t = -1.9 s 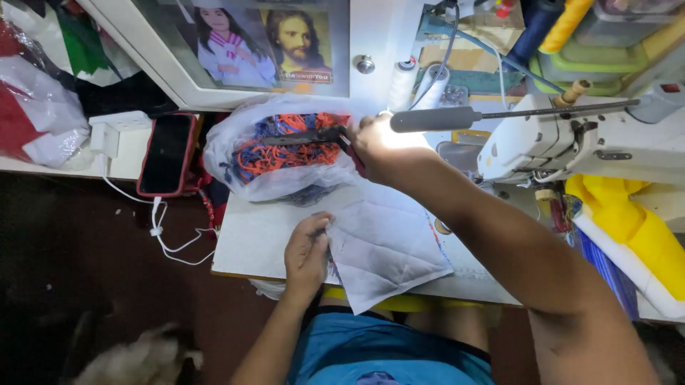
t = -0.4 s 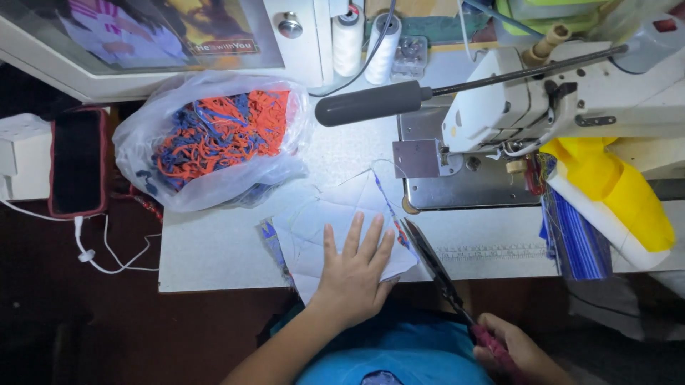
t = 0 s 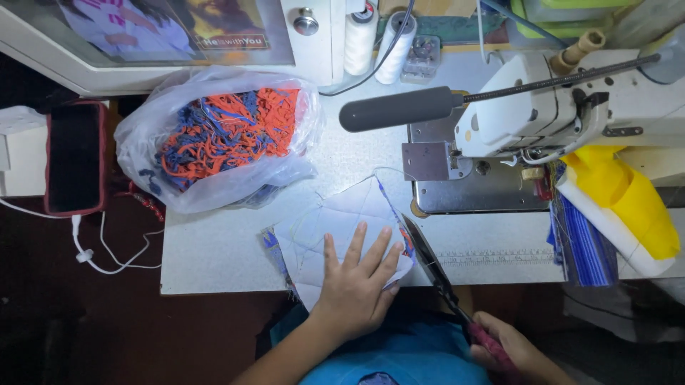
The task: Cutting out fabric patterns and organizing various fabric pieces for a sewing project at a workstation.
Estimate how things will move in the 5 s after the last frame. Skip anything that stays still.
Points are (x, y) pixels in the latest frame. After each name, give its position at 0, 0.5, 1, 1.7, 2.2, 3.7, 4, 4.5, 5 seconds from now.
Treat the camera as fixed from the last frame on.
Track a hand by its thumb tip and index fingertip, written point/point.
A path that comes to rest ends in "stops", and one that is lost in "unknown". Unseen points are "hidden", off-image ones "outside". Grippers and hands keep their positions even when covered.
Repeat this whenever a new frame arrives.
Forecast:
large scissors with pink-wrapped handle: (446, 291) (439, 289) (440, 293) (437, 294) (426, 284) (419, 271) (444, 247) (471, 255) (460, 237)
quilted fabric square, white with blue patterned reverse: (342, 244) (347, 248) (349, 250) (354, 266) (353, 276) (350, 286) (344, 278) (354, 288) (354, 288)
thin blue and white fabric trimming: hidden hidden hidden hidden hidden (394, 221) (394, 221) (413, 206) (444, 228)
left hand: (398, 287)/(402, 246) (400, 296)/(406, 257) (402, 302)/(408, 260) (384, 253)/(381, 215) (388, 271)/(384, 230) (384, 277)/(386, 235) (376, 260)/(374, 224) (394, 195)/(399, 194) (434, 216)/(424, 225)
right hand: (468, 346)/(467, 343) (452, 343)/(455, 337) (443, 341)/(440, 331) (433, 343)/(441, 341) (420, 334)/(427, 323) (416, 315)/(423, 309) (445, 295)/(454, 294) (504, 302)/(505, 311) (501, 275)/(485, 282)

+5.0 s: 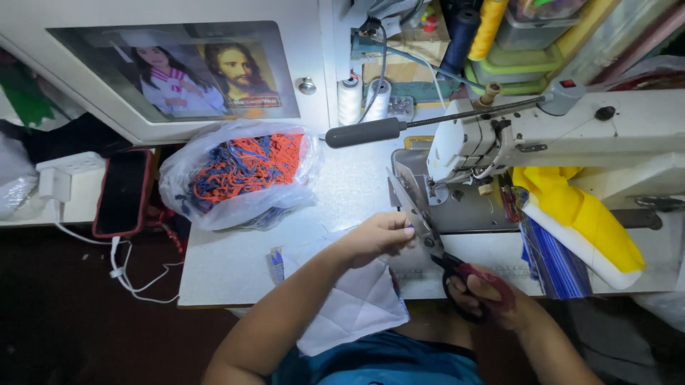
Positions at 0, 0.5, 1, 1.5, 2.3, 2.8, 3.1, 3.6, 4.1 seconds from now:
large scissors with pink-wrapped handle: (437, 250) (435, 249) (438, 270) (460, 292) (472, 323) (440, 327) (464, 313) (469, 355) (441, 330)
quilted fabric square, white with blue patterned reverse: (345, 289) (345, 289) (345, 289) (365, 276) (363, 218) (351, 236) (338, 243) (339, 241) (335, 245)
thin blue and white fabric trimming: (411, 229) hidden hidden hidden (216, 168) stops
left hand: (414, 233)/(406, 241) (232, 164)/(249, 165) (256, 155)/(251, 162) (366, 264)/(370, 247) (402, 243)/(398, 212) (389, 298)/(368, 221) (364, 279)/(365, 253) (378, 272)/(377, 248) (382, 275)/(372, 234)
right hand: (471, 279)/(463, 292) (461, 288)/(453, 291) (454, 312)/(459, 310) (473, 341)/(468, 322) (492, 383)/(488, 371) (459, 371)/(464, 371) (479, 353)/(480, 367) outside (449, 375)/(448, 361)

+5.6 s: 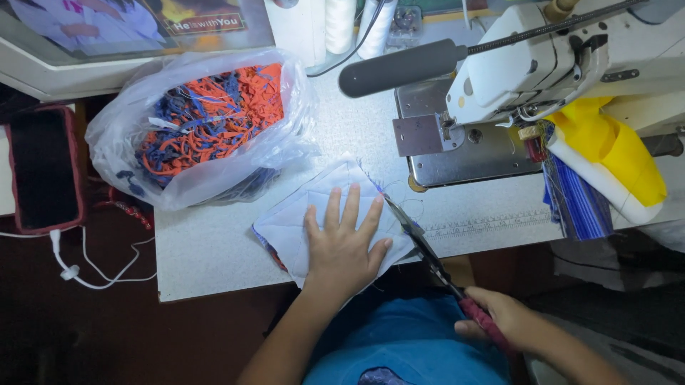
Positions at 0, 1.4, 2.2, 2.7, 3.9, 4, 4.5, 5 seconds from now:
large scissors with pink-wrapped handle: (441, 273) (433, 259) (432, 261) (423, 250) (467, 262) (467, 260) (473, 185) (470, 178)
quilted fabric square, white with blue patterned reverse: (334, 227) (337, 247) (337, 252) (338, 252) (350, 226) (358, 220) stops
blue patterned fabric trimming: hidden hidden (411, 232) (411, 232) (410, 156) (409, 156) (416, 154) (343, 115)
left hand: (390, 240)/(380, 199) (384, 245)/(367, 199) (384, 246)/(363, 199) (384, 247)/(365, 200) (393, 147)/(399, 150) (390, 146)/(394, 149) (400, 138)/(403, 144) (315, 106)/(320, 109)
right hand: (452, 324)/(451, 315) (440, 304)/(447, 299) (436, 306)/(452, 307) (428, 288)/(437, 294) (482, 311)/(476, 302) (485, 316)/(481, 301) (477, 237)/(519, 217) (490, 223)/(517, 219)

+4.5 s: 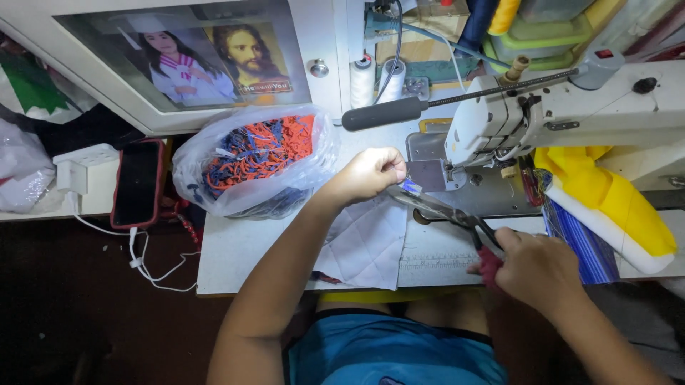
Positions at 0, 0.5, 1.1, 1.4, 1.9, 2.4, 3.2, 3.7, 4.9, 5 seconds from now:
large scissors with pink-wrapped handle: (467, 220) (465, 215) (456, 238) (460, 250) (498, 267) (497, 269) (468, 284) (485, 307) (467, 293) (467, 293)
quilted fabric square, white with blue patterned reverse: (359, 237) (359, 237) (359, 237) (359, 237) (354, 237) (391, 235) (360, 232) (358, 221) (346, 228) (347, 227)
blue patterned fabric trimming: (410, 187) (349, 152) (307, 162) (289, 167) (263, 174) stops
left hand: (399, 175)/(400, 179) (329, 144)/(334, 147) (269, 180)/(255, 152) (246, 170)/(252, 175) (374, 267)/(385, 240) (379, 282)/(397, 257) (336, 222)/(338, 211) (350, 283)/(369, 265) (404, 274)/(409, 241) (404, 274)/(409, 241)
right hand: (470, 268)/(510, 252) (483, 257)/(509, 256) (482, 271)/(500, 265) (498, 286)/(503, 281) (512, 315)/(528, 302) (504, 323)/(513, 305) (483, 341)/(500, 337) (521, 358)/(496, 354) (477, 343)/(495, 341) (476, 341)/(493, 342)

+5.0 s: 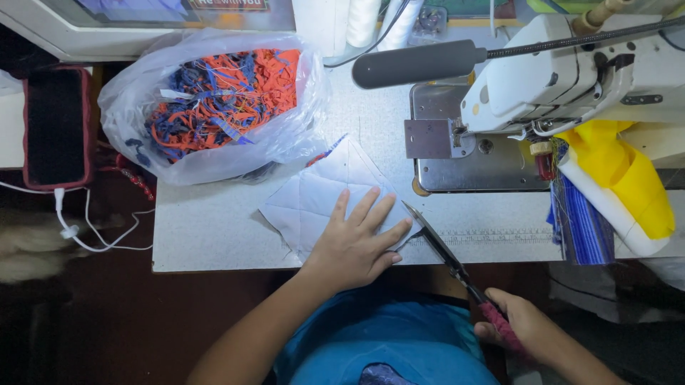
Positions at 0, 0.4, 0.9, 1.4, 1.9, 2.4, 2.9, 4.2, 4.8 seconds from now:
large scissors with pink-wrapped handle: (459, 273) (456, 274) (455, 274) (446, 263) (446, 267) (442, 260) (437, 258) stops
quilted fabric square, white with blue patterned reverse: (338, 207) (336, 206) (337, 206) (337, 209) (336, 208) (339, 213) (337, 215) (340, 232) (340, 241)
left hand: (398, 258)/(408, 223) (399, 259)/(407, 223) (398, 260)/(407, 225) (397, 265)/(407, 230) (398, 264)/(406, 229) (400, 267)/(406, 235) (400, 267)/(405, 235) (385, 259)/(386, 219) (370, 233)/(370, 199)
right hand: (466, 324)/(481, 322) (467, 327)/(483, 327) (464, 328)/(480, 330) (446, 309)/(457, 313) (447, 314)/(463, 320) (445, 308)/(459, 310) (438, 307)/(451, 309) (427, 294)/(436, 289) (432, 299)/(451, 305)

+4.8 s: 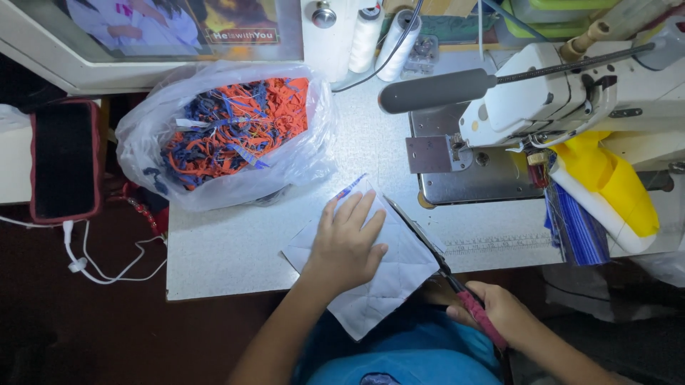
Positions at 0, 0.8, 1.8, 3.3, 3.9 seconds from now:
large scissors with pink-wrapped handle: (445, 268) (442, 267) (428, 245) (494, 274) (470, 254)
thin white fabric trimming: hidden hidden (409, 216) (421, 217) (370, 128)
left hand: (383, 248)/(382, 215) (385, 253)/(386, 220) (384, 254)/(386, 222) (427, 221)/(414, 197) (350, 135)/(367, 115)
right hand: (445, 309)/(464, 314) (438, 301)/(460, 310) (430, 285)/(443, 285) (517, 312)/(505, 322) (474, 302)/(477, 296)

